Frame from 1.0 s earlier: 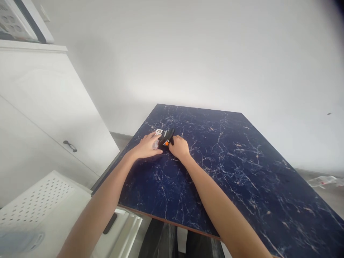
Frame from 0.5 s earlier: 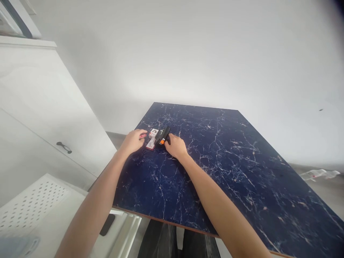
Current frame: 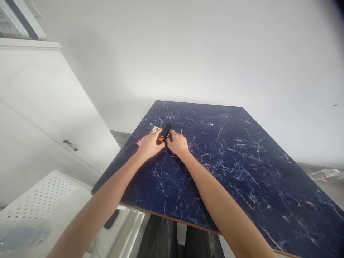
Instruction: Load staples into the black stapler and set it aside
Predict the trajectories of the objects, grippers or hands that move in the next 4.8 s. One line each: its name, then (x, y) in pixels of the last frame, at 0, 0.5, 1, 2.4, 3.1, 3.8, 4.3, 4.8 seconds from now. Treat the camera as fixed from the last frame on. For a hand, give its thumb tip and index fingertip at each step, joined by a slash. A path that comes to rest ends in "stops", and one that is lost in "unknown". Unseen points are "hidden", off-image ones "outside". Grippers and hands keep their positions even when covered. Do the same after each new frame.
black stapler with orange button: (164, 134) (165, 136) (174, 133) (174, 133) (174, 133) (174, 133) (174, 133) (169, 132)
left hand: (163, 142)/(165, 131) (154, 135)/(156, 129) (185, 138)/(190, 132) (202, 170)/(204, 152) (202, 168)/(203, 151) (201, 164)/(204, 155) (200, 162)/(203, 154) (168, 139)/(162, 129)
right hand: (169, 138)/(169, 135) (175, 137)/(171, 134) (203, 155)/(201, 139) (199, 178)/(196, 147) (198, 174)/(196, 148) (198, 171)/(195, 148) (197, 170)/(195, 147) unknown

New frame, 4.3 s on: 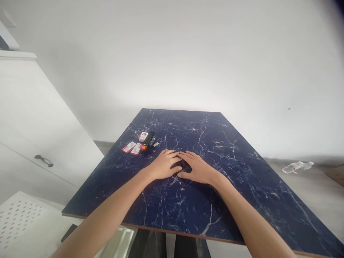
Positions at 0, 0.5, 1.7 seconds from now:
black stapler with orange button: (148, 141) (149, 140) (181, 159)
small white staple box: (144, 136) (145, 136) (179, 151)
left hand: (181, 166)/(184, 159) (151, 146)/(147, 137) (176, 166)/(176, 146)

